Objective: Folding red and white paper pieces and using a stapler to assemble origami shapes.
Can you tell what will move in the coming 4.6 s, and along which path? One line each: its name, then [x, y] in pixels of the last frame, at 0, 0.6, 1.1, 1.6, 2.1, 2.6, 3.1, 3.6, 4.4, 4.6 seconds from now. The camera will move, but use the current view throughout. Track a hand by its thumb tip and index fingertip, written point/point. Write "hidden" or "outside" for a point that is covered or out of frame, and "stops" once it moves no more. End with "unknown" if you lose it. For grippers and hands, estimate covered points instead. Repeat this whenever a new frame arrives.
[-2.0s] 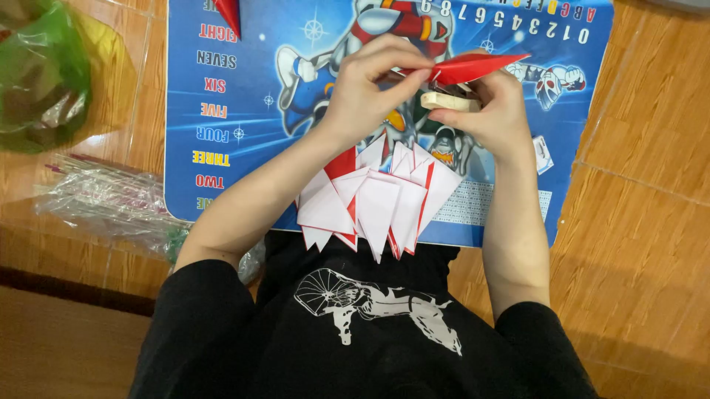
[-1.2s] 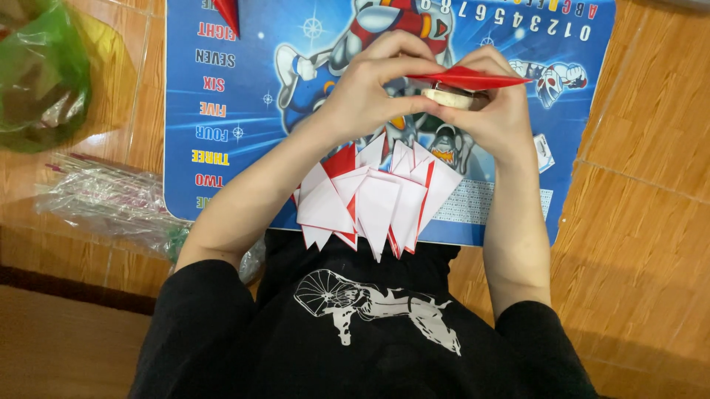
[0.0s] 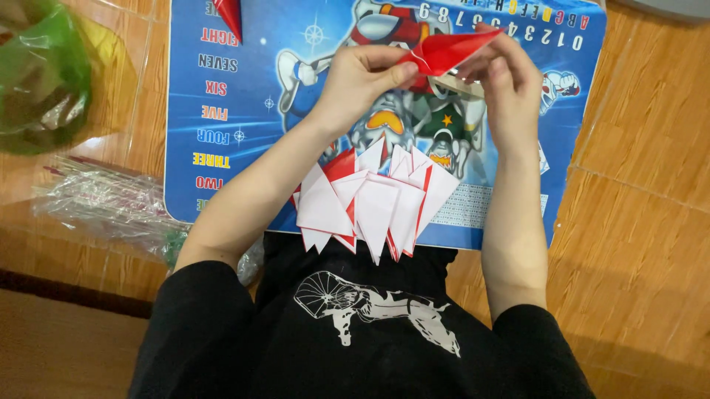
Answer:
red folded paper petal: [449, 51] [424, 101] [424, 102] [405, 71] [407, 64] [401, 53] [472, 5] [478, 11] [430, 25] [419, 23]
stack of nested red paper petals: [229, 16] [229, 16] [229, 16] [229, 16] [229, 16] [229, 16] outside outside outside outside
left hand: [409, 69]/[416, 59] [420, 91]/[425, 88] [424, 104]/[423, 109] [402, 77]/[415, 62] [387, 59]/[400, 39] [386, 38]/[396, 25] outside outside [369, 14]/outside [373, 15]/outside
right hand: [494, 63]/[480, 32] [446, 79]/[440, 85] [448, 76]/[441, 76] [411, 110]/[427, 61] [428, 88]/[438, 69] [439, 78]/[442, 68] [473, 61]/[475, 55] [483, 57]/[488, 51] [448, 71]/[450, 64] [441, 69]/[443, 61]

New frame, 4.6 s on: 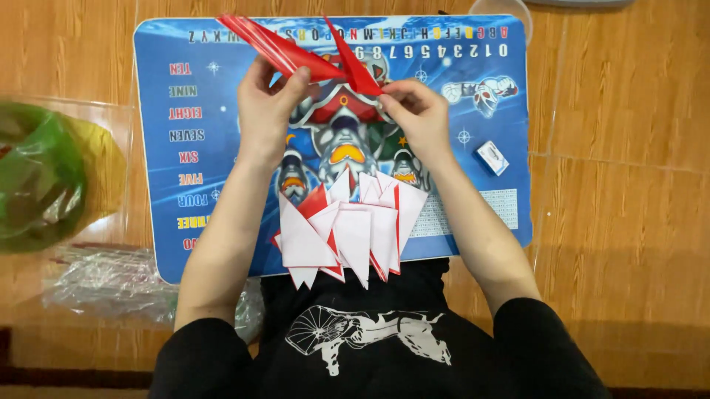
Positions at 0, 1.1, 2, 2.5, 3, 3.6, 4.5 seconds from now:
red folded paper petal: [355, 67] [348, 89] hidden hidden hidden hidden hidden
stack of nested red paper petals: [280, 51] [309, 64] [189, 76] stops
red and white paper triangle: hidden hidden [375, 185] [353, 155] [350, 160] [362, 131] [349, 145]
left hand: [306, 72]/[295, 53] [330, 87]/[327, 73] [347, 113]/[352, 100] [238, 57]/[300, 27] [219, 60]/[278, 19] [220, 63]/[276, 26] [257, 72]/[314, 39]
right hand: [384, 100]/[385, 92] [374, 110]/[373, 99] [361, 180]/[363, 171] [384, 119]/[385, 112] [370, 141]/[363, 113] [387, 106]/[384, 96] [333, 165]/[322, 133]

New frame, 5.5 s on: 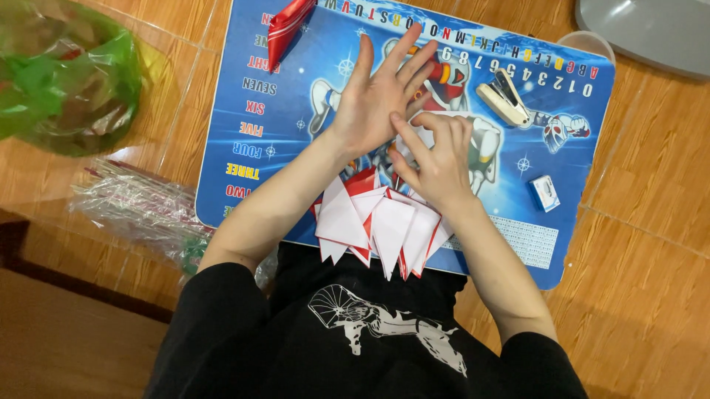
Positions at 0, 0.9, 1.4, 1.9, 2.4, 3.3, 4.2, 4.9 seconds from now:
red and white paper triangle: [419, 137] [418, 135] [419, 135] [419, 138] [418, 137] [416, 129] [445, 123] [446, 123]
white paper triangle: hidden hidden hidden hidden hidden hidden [412, 139] [442, 155]
left hand: [359, 43]/[418, 27] [365, 48]/[425, 31] [367, 47]/[425, 34] [366, 47]/[425, 32] [373, 53]/[430, 35] [361, 42]/[416, 28] [417, 82]/[442, 80] [419, 111]/[439, 102]
right hand: [393, 154]/[394, 118] [401, 145]/[409, 109] [402, 146]/[408, 110] [395, 154]/[400, 117] [403, 146]/[409, 117] [414, 135]/[422, 109] [448, 124]/[450, 117] [466, 116]/[477, 113]

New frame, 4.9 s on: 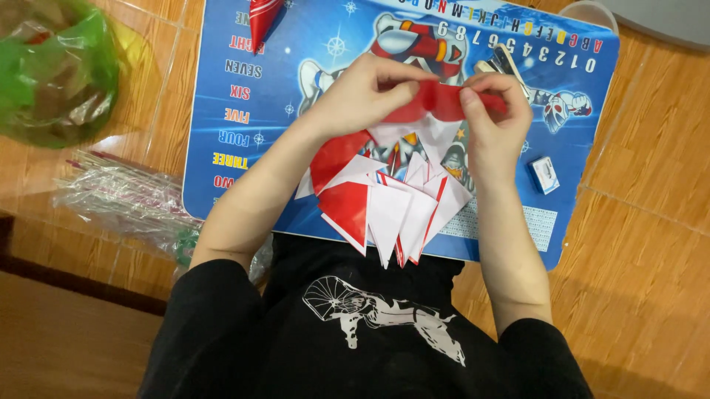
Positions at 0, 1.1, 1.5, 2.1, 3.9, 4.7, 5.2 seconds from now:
red and white paper triangle: [440, 102] [446, 109] [438, 70] [443, 88] [454, 89] stops
left hand: [412, 89]/[433, 79] [432, 106]/[438, 105] [426, 84]/[435, 79] [427, 87]/[423, 54] [423, 72]/[427, 63] stops
right hand: [462, 94]/[473, 91] [460, 67]/[496, 34] [438, 91]/[446, 71] [466, 86]/[470, 68] [488, 78]/[485, 73] stops

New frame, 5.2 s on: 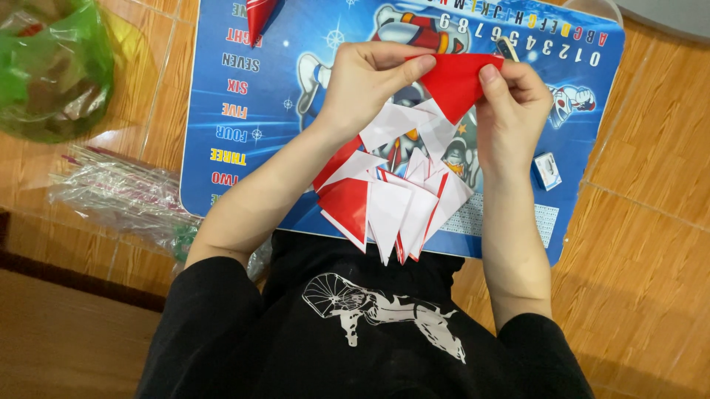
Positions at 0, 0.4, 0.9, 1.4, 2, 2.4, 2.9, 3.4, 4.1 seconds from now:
red and white paper triangle: [456, 82] [437, 94] [431, 111] [409, 52] [442, 70] [412, 38] [417, 86] [423, 65] [457, 71]
left hand: [424, 63]/[430, 53] [446, 100]/[449, 64] [441, 105]/[438, 94] [379, 16]/[380, 13] [411, 50]/[404, 45] [381, 18]/[375, 12] [422, 69]/[413, 62] [387, 32]/[385, 29] [417, 62]/[403, 54]
right hand: [491, 71]/[488, 69] [461, 95]/[466, 90] [439, 109]/[445, 101] [471, 101]/[458, 105] [478, 94]/[458, 68] [519, 94]/[507, 94] [428, 90]/[442, 87] [489, 73]/[442, 76] [484, 75]/[463, 68]

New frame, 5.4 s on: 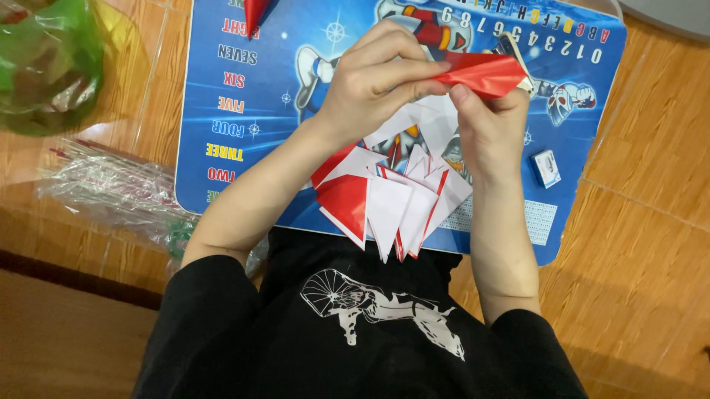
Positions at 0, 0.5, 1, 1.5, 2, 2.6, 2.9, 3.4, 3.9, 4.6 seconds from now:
red and white paper triangle: [480, 73] [469, 80] [491, 82] [486, 82] [489, 88] [493, 88] [493, 83] [468, 97] [453, 95] [449, 94]
left hand: [443, 93]/[442, 65] [434, 90]/[429, 69] [447, 98]/[440, 78] [446, 97]/[438, 84] [445, 99]/[449, 74] [441, 95]/[440, 83] [454, 104]/[452, 83] [442, 93]/[437, 89] [441, 80]/[438, 67] [444, 95]/[452, 82]
right hand: [460, 91]/[461, 77] [512, 87]/[508, 80] [476, 100]/[473, 73] [469, 94]/[469, 80] [471, 97]/[481, 48] [488, 91]/[500, 57] [476, 90]/[482, 80] [501, 79]/[512, 55] [494, 75]/[497, 59] [482, 81]/[475, 70]

